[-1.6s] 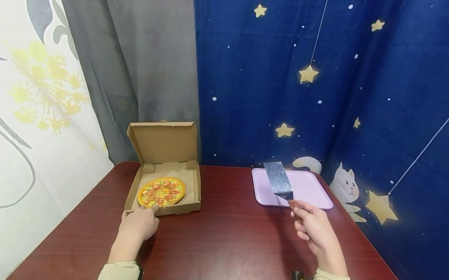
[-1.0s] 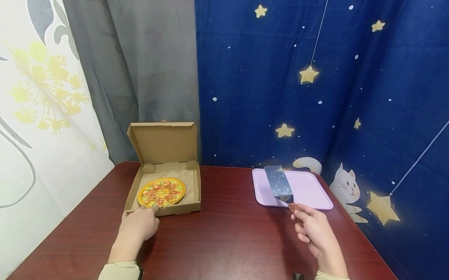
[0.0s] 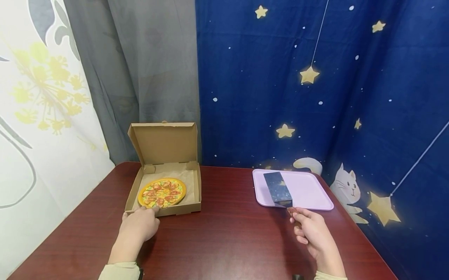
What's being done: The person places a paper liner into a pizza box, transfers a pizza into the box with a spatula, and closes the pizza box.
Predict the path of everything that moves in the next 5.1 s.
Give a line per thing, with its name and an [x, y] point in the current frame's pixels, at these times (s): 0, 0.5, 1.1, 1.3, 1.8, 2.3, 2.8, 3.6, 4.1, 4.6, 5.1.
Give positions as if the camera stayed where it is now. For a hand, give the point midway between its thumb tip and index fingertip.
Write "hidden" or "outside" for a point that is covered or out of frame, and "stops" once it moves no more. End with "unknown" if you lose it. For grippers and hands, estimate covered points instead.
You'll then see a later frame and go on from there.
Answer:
metal spatula with wooden handle: [281, 195] [280, 196] [283, 199] [284, 199] [286, 199] [291, 198] [294, 196] [302, 194] [310, 198] [315, 203] [315, 204]
right hand: [288, 213] [287, 214] [290, 216] [290, 216] [293, 216] [297, 215] [300, 213] [309, 210] [316, 213] [319, 217] [319, 217]

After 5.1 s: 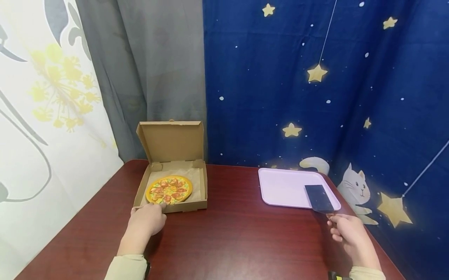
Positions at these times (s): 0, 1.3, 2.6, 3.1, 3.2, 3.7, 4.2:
left hand: [160, 211] [160, 211] [161, 211] [161, 212] [161, 212] [171, 203] [191, 195]
right hand: [326, 217] [326, 209] [324, 212] [332, 210] [331, 210] [322, 196] [303, 196]

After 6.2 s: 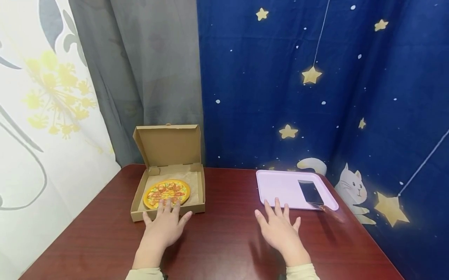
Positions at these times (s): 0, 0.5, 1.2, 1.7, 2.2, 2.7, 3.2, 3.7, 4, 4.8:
left hand: [182, 206] [170, 206] [155, 210] [154, 214] [153, 215] [153, 214] [154, 216] [155, 218] [156, 219] [158, 222]
right hand: [257, 206] [236, 202] [201, 203] [191, 211] [193, 211] [194, 211] [197, 213] [199, 215] [199, 216] [202, 219]

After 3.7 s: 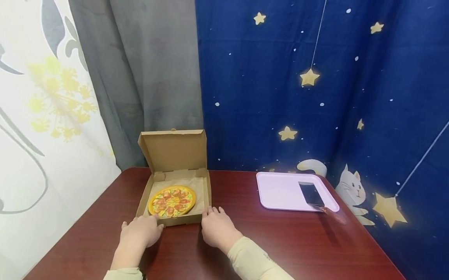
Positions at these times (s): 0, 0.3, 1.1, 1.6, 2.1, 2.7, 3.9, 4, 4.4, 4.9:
cardboard pizza box: [176, 178] [177, 178] [180, 180] [182, 181] [184, 182] [188, 183] [195, 186] [195, 185] [198, 187] [203, 188]
left hand: [156, 223] [158, 224] [159, 227] [160, 229] [162, 231] [166, 235] [173, 237] [173, 238] [176, 238] [180, 240]
right hand: [200, 219] [201, 221] [204, 223] [205, 225] [207, 230] [211, 232] [219, 237] [219, 237] [222, 239] [227, 241]

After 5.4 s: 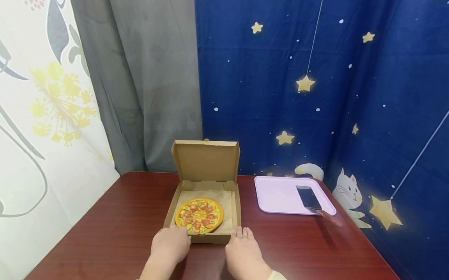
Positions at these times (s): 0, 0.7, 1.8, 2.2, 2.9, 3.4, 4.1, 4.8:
cardboard pizza box: [206, 191] [211, 191] [220, 192] [222, 193] [225, 190] stops
left hand: [183, 241] [187, 241] [196, 242] [199, 243] [204, 239] [203, 241] [198, 214] [189, 148]
right hand: [230, 242] [234, 245] [242, 248] [245, 248] [249, 240] [249, 241] [250, 221] [258, 155]

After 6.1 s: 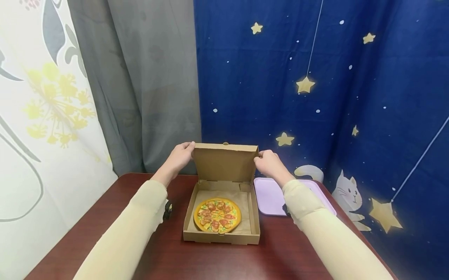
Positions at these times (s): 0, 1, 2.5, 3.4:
cardboard pizza box: [224, 192] [225, 197] [226, 204] [225, 209]
left hand: [190, 142] [191, 149] [191, 171] [192, 185]
right hand: [253, 160] [256, 167] [254, 182] [255, 191]

